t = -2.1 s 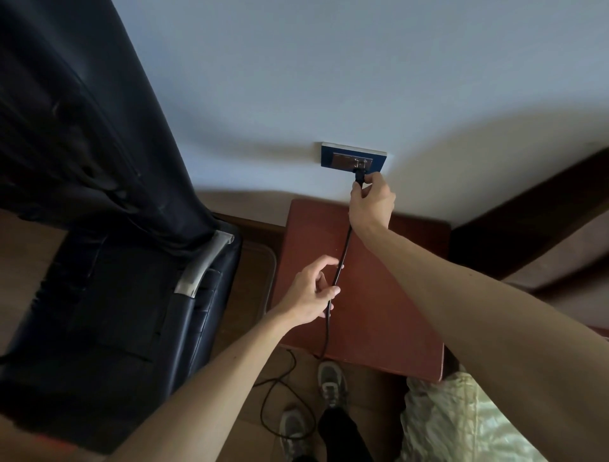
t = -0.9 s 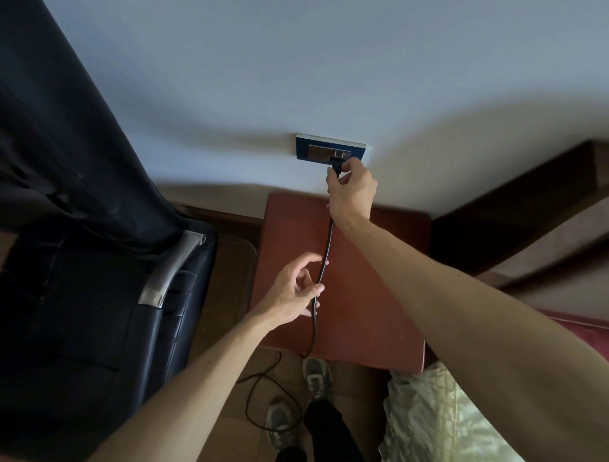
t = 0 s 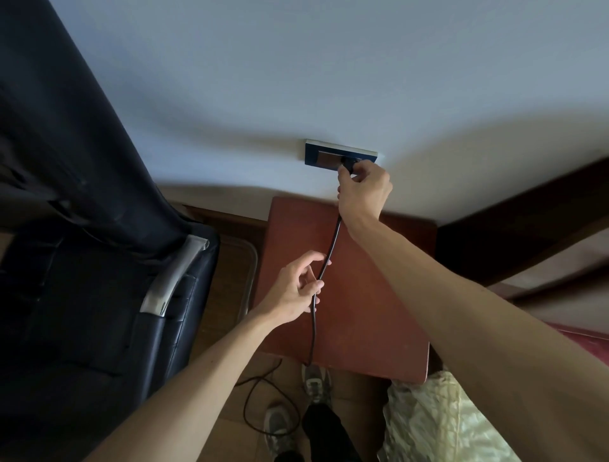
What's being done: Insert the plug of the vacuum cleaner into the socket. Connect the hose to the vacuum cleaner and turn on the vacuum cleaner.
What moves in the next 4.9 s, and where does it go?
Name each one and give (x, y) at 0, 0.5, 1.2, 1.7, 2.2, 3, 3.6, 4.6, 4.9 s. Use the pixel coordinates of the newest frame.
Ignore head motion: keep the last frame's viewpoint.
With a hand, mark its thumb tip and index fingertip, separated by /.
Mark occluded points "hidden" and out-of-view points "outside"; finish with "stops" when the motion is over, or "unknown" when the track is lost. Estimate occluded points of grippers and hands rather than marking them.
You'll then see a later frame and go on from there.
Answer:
black power plug with cord: (348, 164) (348, 172) (320, 315) hidden hidden hidden hidden hidden hidden
left hand: (318, 281)/(326, 261) (294, 264)/(288, 246) (30, 430)/outside unknown
right hand: (342, 168)/(344, 177) (343, 181)/(348, 177) (282, 423)/(319, 286) unknown

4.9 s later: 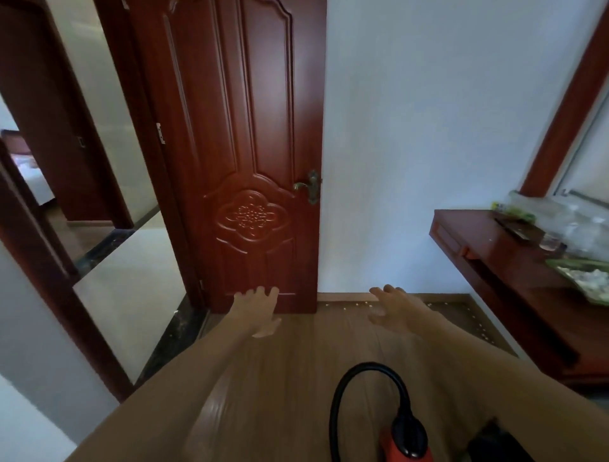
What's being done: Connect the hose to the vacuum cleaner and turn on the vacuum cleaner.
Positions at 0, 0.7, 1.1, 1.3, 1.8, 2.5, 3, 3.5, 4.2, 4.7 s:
black ribbed vacuum hose: (334, 424) (334, 424) (334, 424) (334, 424) (334, 424) (334, 424) (334, 424) outside outside (346, 454)
left hand: (281, 317)/(273, 287) (340, 282)/(348, 268) (406, 334)/(416, 321) (421, 358)/(432, 345) (417, 424)/(428, 413) (370, 436)/(376, 433) (346, 456)/(352, 453) outside (338, 452)/outside (346, 437)/(358, 436)
right hand: (368, 312)/(371, 290) (409, 305)/(428, 292) (470, 360)/(496, 355) (487, 395)/(516, 398) outside outside outside outside outside (374, 445)/(385, 454)

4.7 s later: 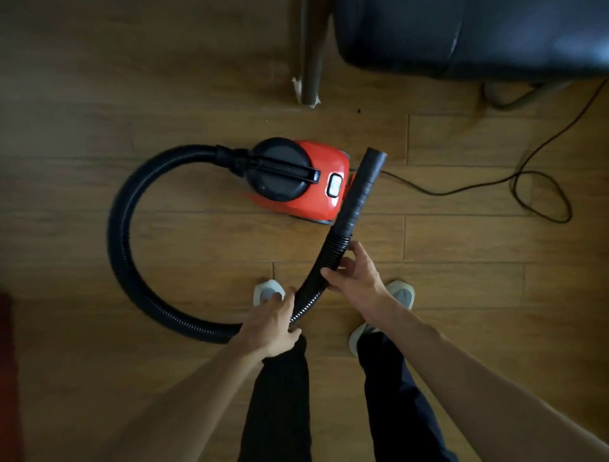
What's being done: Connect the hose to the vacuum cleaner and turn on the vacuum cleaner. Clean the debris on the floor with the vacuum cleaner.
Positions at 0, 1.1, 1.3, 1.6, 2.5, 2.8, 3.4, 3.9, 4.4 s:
red and black canister vacuum cleaner: (298, 177) (233, 178) (230, 199) (223, 216) (251, 164) (251, 164) (279, 161) (286, 178) (286, 178)
black ribbed vacuum hose: (306, 297) (136, 283) (138, 288) (142, 294) (168, 238) (204, 210) (258, 198) (235, 201) (168, 217)
left hand: (302, 321)/(293, 289) (146, 300)/(89, 281) (128, 303)/(62, 292) (131, 311)/(93, 291) (179, 240)/(139, 213) (229, 210)/(191, 182) (275, 194)/(243, 167) (252, 200)/(221, 170) (180, 218)/(147, 191)
right hand: (322, 275)/(332, 250) (62, 266)/(10, 224) (50, 268)/(9, 232) (63, 282)/(34, 260) (162, 190)/(175, 196) (291, 198)/(306, 207) (291, 167)/(307, 179) (275, 149)/(307, 127) (111, 175)/(94, 155)

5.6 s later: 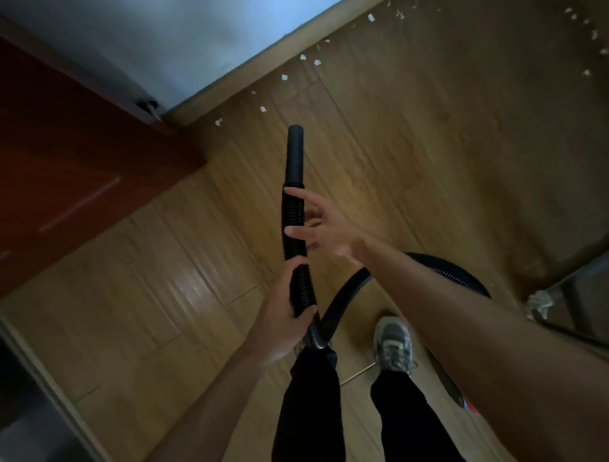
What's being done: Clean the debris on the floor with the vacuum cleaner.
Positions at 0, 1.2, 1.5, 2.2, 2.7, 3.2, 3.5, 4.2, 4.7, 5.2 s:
black ribbed vacuum hose: (302, 286) (285, 196) (276, 201) (256, 195) (256, 190) (269, 186) (267, 177) (279, 155) (287, 143) (302, 135)
left hand: (315, 305)/(312, 261) (304, 201)/(283, 172) (290, 200)/(271, 172) (268, 195)/(251, 169) (267, 192)/(252, 166) (279, 191)/(270, 162) (279, 183)/(269, 154) (288, 159)/(282, 132) (295, 148)/(292, 121) (311, 144)/(306, 113)
right hand: (288, 232)/(284, 193) (258, 170)/(242, 154) (251, 174)/(238, 156) (235, 172)/(223, 154) (236, 163)/(228, 146) (256, 158)/(254, 139) (253, 150)/(251, 132) (269, 125)/(270, 107) (281, 112)/(280, 95) (291, 104)/(290, 87)

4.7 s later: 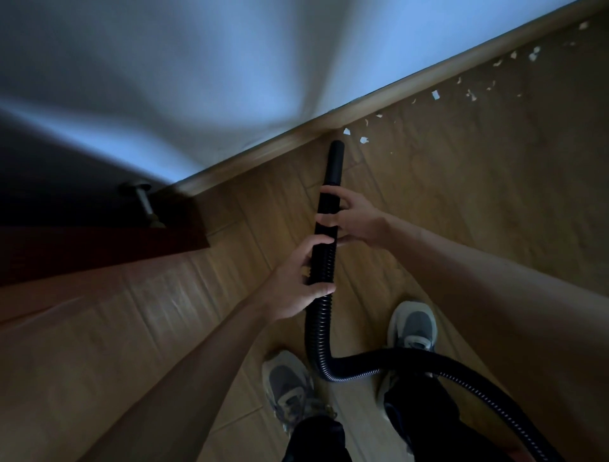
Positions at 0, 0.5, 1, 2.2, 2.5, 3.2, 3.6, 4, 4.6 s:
black ribbed vacuum hose: (323, 267) (344, 257) (370, 247) (407, 216) (415, 208) (441, 192) (454, 175) (458, 181) (482, 172)
left hand: (335, 285)/(334, 243) (358, 277)/(355, 234) (389, 265)/(388, 217) (429, 228)/(430, 186) (437, 218)/(437, 177) (461, 198)/(462, 160) (474, 182)/(476, 145) (480, 187)/(485, 152) (510, 175)/(512, 143)
right hand: (317, 219)/(318, 190) (333, 210)/(332, 181) (363, 200)/(360, 171) (404, 168)/(403, 146) (412, 161)/(408, 137) (439, 147)/(435, 125) (451, 134)/(448, 112) (460, 142)/(458, 121) (485, 134)/(482, 114)

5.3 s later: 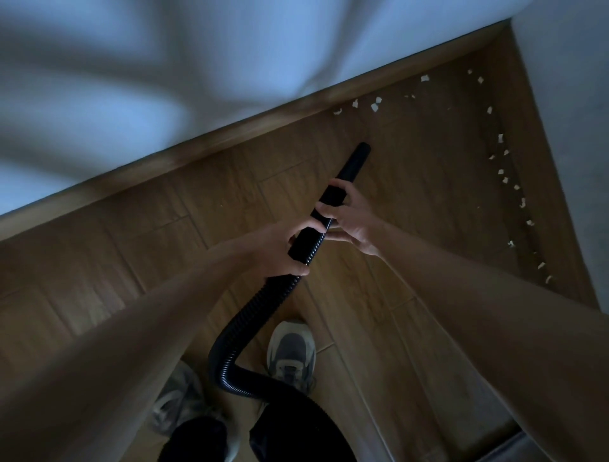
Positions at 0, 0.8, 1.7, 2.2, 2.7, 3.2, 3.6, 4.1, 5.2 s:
black ribbed vacuum hose: (302, 253) (272, 220) (300, 194) (313, 184) (336, 173) (362, 166) (372, 157) (392, 168) (415, 144)
left hand: (309, 268)/(326, 227) (277, 237)/(293, 196) (304, 215)/(321, 173) (315, 208)/(332, 169) (339, 194)/(357, 160) (363, 185)/(383, 153) (376, 172)/(392, 140) (398, 183)/(418, 154) (422, 161)/(439, 131)
right hand: (315, 208)/(325, 183) (281, 169)/(299, 144) (321, 156)/(329, 130) (333, 148)/(339, 124) (356, 140)/(363, 117) (380, 136)/(387, 114) (391, 124)/(397, 101) (412, 143)/(418, 123) (433, 116)/(438, 94)

